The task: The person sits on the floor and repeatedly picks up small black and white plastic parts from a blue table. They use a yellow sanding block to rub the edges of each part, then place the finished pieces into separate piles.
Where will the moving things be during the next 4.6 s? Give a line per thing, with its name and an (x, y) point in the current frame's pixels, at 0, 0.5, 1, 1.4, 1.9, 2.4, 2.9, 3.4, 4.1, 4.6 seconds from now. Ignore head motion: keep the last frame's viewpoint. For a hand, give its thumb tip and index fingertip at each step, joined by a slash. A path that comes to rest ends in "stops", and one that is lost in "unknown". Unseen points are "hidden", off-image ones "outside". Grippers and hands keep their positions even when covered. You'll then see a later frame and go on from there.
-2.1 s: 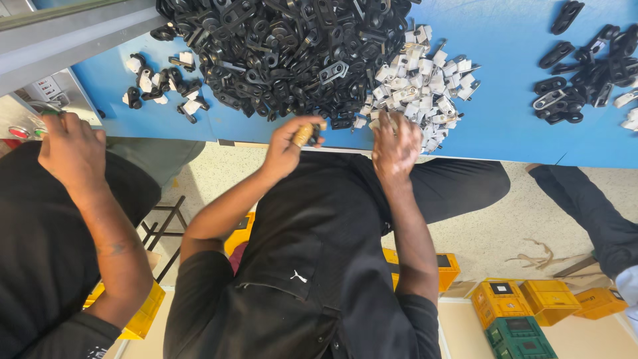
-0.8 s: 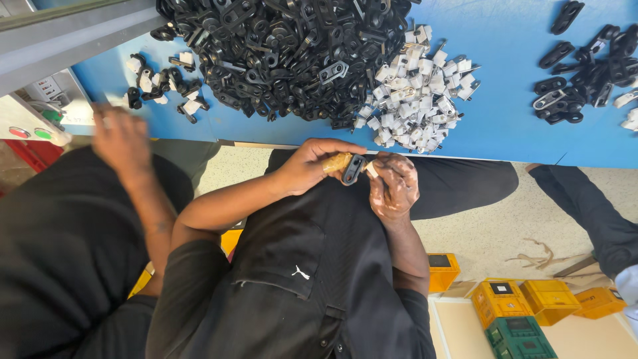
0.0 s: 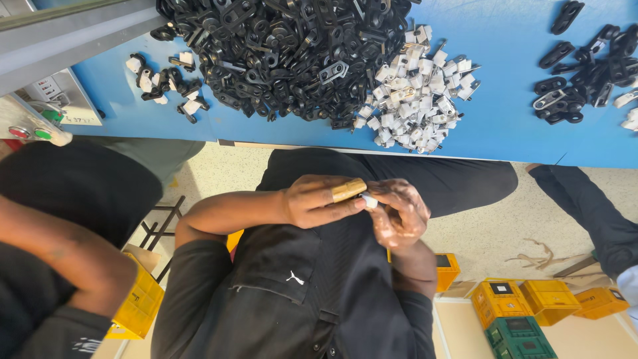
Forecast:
black oval plastic part: (363, 194) (363, 190) (359, 202) (356, 174) (354, 184) (356, 179) (351, 172) (174, 74) (174, 74) hidden
white plastic block with metal pin: (369, 201) (373, 200) (364, 196) (358, 193) (351, 197) (355, 190) (351, 182) (169, 79) hidden hidden
black oval plastic part: hidden hidden hidden hidden hidden hidden hidden hidden (340, 183) (335, 199)
white plastic block with metal pin: hidden hidden hidden hidden hidden hidden hidden hidden (355, 182) (346, 197)
left hand: (354, 208)/(363, 202) (361, 204)/(365, 175) (349, 219)/(359, 185) (350, 184)/(347, 163) (343, 179)/(350, 167) (347, 189)/(352, 163) (339, 180)/(344, 159) (255, 119)/(248, 112) (337, 192)/(345, 170) (336, 190)/(348, 186)
right hand: (367, 198)/(376, 193) (359, 213)/(378, 201) (352, 222)/(362, 209) (348, 186)/(357, 190) (341, 200)/(361, 190) (345, 192)/(363, 182) (337, 187)/(353, 172) (360, 121)/(362, 119) (350, 186)/(361, 180) (343, 193)/(349, 199)

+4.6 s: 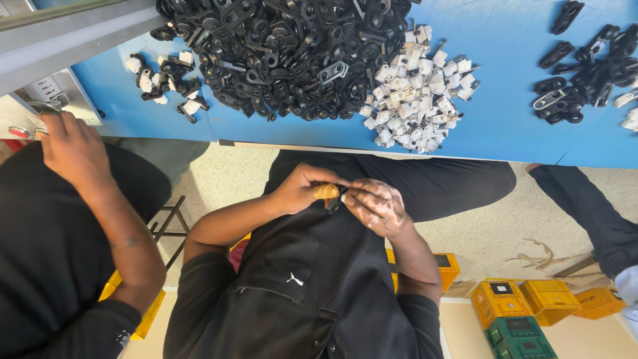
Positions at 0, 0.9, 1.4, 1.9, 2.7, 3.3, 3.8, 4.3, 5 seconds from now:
black oval plastic part: (334, 198) (347, 187) (350, 197) (346, 186) (346, 191) (174, 69) (174, 69) (174, 69) hidden
white plastic block with metal pin: (345, 197) (352, 201) (366, 206) (352, 204) (345, 203) (165, 83) stops
black oval plastic part: hidden hidden hidden hidden hidden hidden (345, 126) (344, 186) (348, 196)
white plastic block with metal pin: hidden hidden hidden hidden hidden hidden (360, 181) (358, 181) (356, 203)
left hand: (336, 189)/(348, 185) (342, 207)/(347, 178) (341, 204)/(340, 190) (341, 200)/(334, 182) (333, 200)/(338, 173) (206, 107)/(188, 103) (333, 139)/(345, 126) (341, 177)/(353, 169) (344, 205)/(348, 190)
right hand: (342, 193)/(349, 198) (349, 202)/(361, 203) (353, 209)/(363, 200) (340, 197)/(352, 189) (330, 209)/(352, 197) (369, 133)/(375, 123) (362, 181)/(359, 178) (355, 185)/(364, 178) (350, 205)/(364, 198)

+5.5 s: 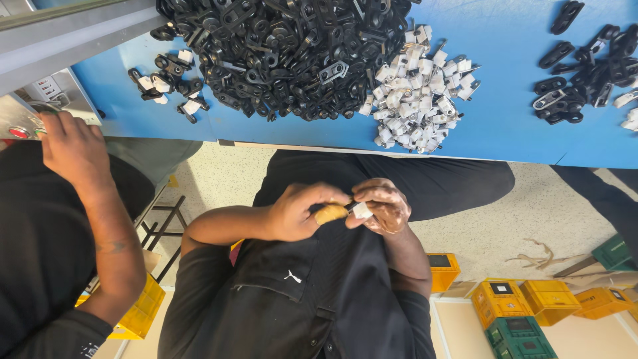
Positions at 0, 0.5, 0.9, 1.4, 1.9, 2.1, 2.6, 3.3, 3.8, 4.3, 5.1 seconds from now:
black oval plastic part: (351, 205) (351, 201) (344, 194) (353, 195) (351, 189) (338, 162) (176, 81) stops
white plastic block with metal pin: (362, 210) (370, 216) (349, 206) (348, 205) (348, 200) (338, 174) (177, 76) stops
black oval plastic part: hidden hidden hidden hidden hidden hidden hidden (303, 134) (322, 149) (333, 186) (354, 199)
white plastic block with metal pin: hidden hidden hidden hidden hidden hidden hidden (339, 147) (355, 161) (346, 184) (356, 208)
left hand: (340, 214)/(342, 194) (339, 210)/(332, 196) (334, 194)/(333, 184) (337, 203)/(337, 186) (338, 190)/(342, 178) (325, 170)/(325, 157) (292, 133)/(301, 127) (302, 133)/(304, 120) (319, 148)/(325, 133) (329, 179)/(340, 172) (344, 207)/(350, 196)
right hand: (352, 220)/(369, 207) (345, 218)/(355, 203) (343, 211)/(353, 188) (332, 212)/(355, 201) (335, 214)/(359, 192) (328, 183)/(339, 172) (368, 118)/(366, 106) (354, 165)/(355, 153) (353, 163)/(360, 153) (346, 176)/(356, 184) (352, 210)/(362, 201)

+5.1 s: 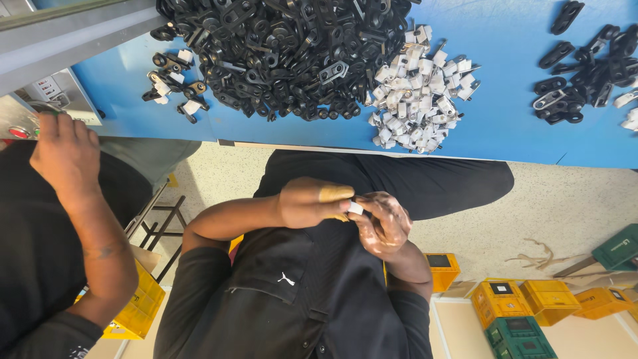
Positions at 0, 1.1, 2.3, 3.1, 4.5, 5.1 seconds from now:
black oval plastic part: (353, 199) (348, 205) (337, 195) (174, 65) hidden hidden
white plastic block with metal pin: (355, 208) (365, 219) (334, 206) (173, 79) stops
black oval plastic part: hidden hidden hidden hidden (341, 198) (341, 182)
left hand: (344, 207)/(350, 196) (333, 214)/(332, 200) (323, 201)/(324, 194) (224, 117)/(218, 101) (337, 199)/(342, 183) (339, 203)/(341, 178)
right hand: (352, 210)/(361, 201) (339, 221)/(349, 210) (324, 213)/(345, 203) (371, 136)/(377, 123) (347, 190)/(354, 195) (349, 198)/(358, 194)

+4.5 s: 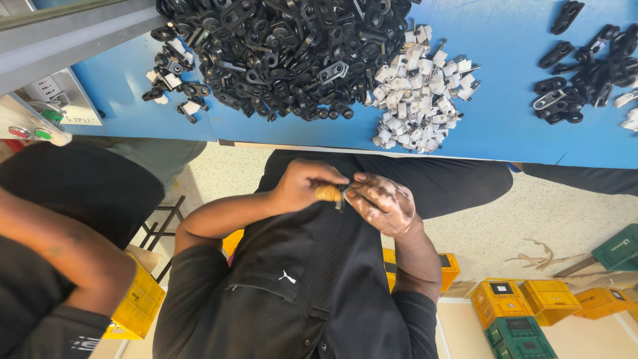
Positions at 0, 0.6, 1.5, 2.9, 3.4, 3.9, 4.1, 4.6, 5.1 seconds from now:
black oval plastic part: (341, 197) (341, 182) (343, 187) hidden hidden hidden hidden hidden hidden
black oval plastic part: hidden hidden hidden hidden (318, 136) (327, 184) (338, 188) (353, 183) (355, 192)
white plastic block with metal pin: hidden hidden hidden (379, 132) (346, 198) (341, 185) (345, 187) (356, 191) (364, 199)
left hand: (337, 199)/(342, 183) (339, 203)/(341, 177) (331, 208)/(328, 187) (279, 129)/(287, 121) (312, 138)/(314, 119) (328, 176)/(339, 176) (335, 189)/(342, 174) (341, 194)/(345, 167) (344, 204)/(347, 183)
right hand: (347, 189)/(354, 195) (349, 197)/(359, 193) (341, 199)/(354, 185) (376, 146)/(371, 133) (347, 203)/(347, 189) (342, 179)/(348, 183) (346, 179)/(351, 183) (346, 195)/(358, 186) (354, 211)/(371, 195)

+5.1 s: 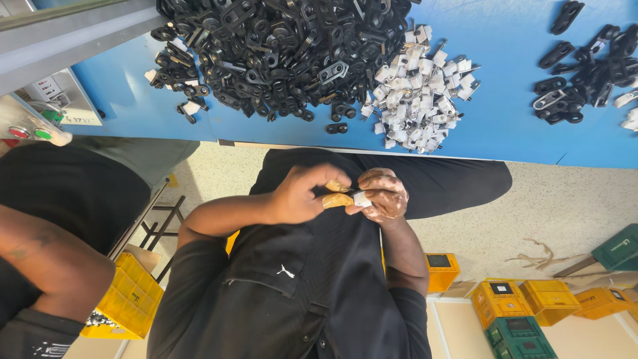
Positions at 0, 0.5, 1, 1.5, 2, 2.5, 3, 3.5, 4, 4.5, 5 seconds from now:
black oval plastic part: (353, 192) (360, 192) (346, 178) (365, 178) (366, 190) (362, 192) (327, 158) (116, 86) (99, 86) stops
white plastic block with metal pin: (362, 199) (376, 207) (349, 190) (363, 193) (364, 202) (363, 204) (324, 169) (125, 86) (108, 93) stops
black oval plastic part: (337, 129) (337, 129) (337, 129) (337, 129) (337, 129) (337, 129) (337, 129) (337, 129) (332, 136) (350, 173) (354, 196)
white plastic block with metal pin: hidden hidden hidden hidden hidden hidden hidden hidden (359, 173) (374, 179) (362, 195)
left hand: (341, 205)/(344, 183) (342, 203)/(341, 190) (336, 180)/(338, 165) (358, 179)/(358, 163) (358, 192)/(361, 180) (344, 198)/(350, 187) (307, 163)/(313, 154) (273, 139)/(276, 134) (329, 140)/(338, 123) (347, 169)/(358, 161) (351, 197)/(362, 183)
right hand: (351, 211)/(369, 196) (350, 198)/(359, 190) (336, 189)/(352, 181) (347, 190)/(371, 183) (345, 208)/(370, 199) (341, 218)/(367, 201) (379, 164)/(383, 155) (377, 141)/(374, 124) (356, 176)/(362, 170) (372, 181)/(379, 175) (363, 190)/(373, 193)

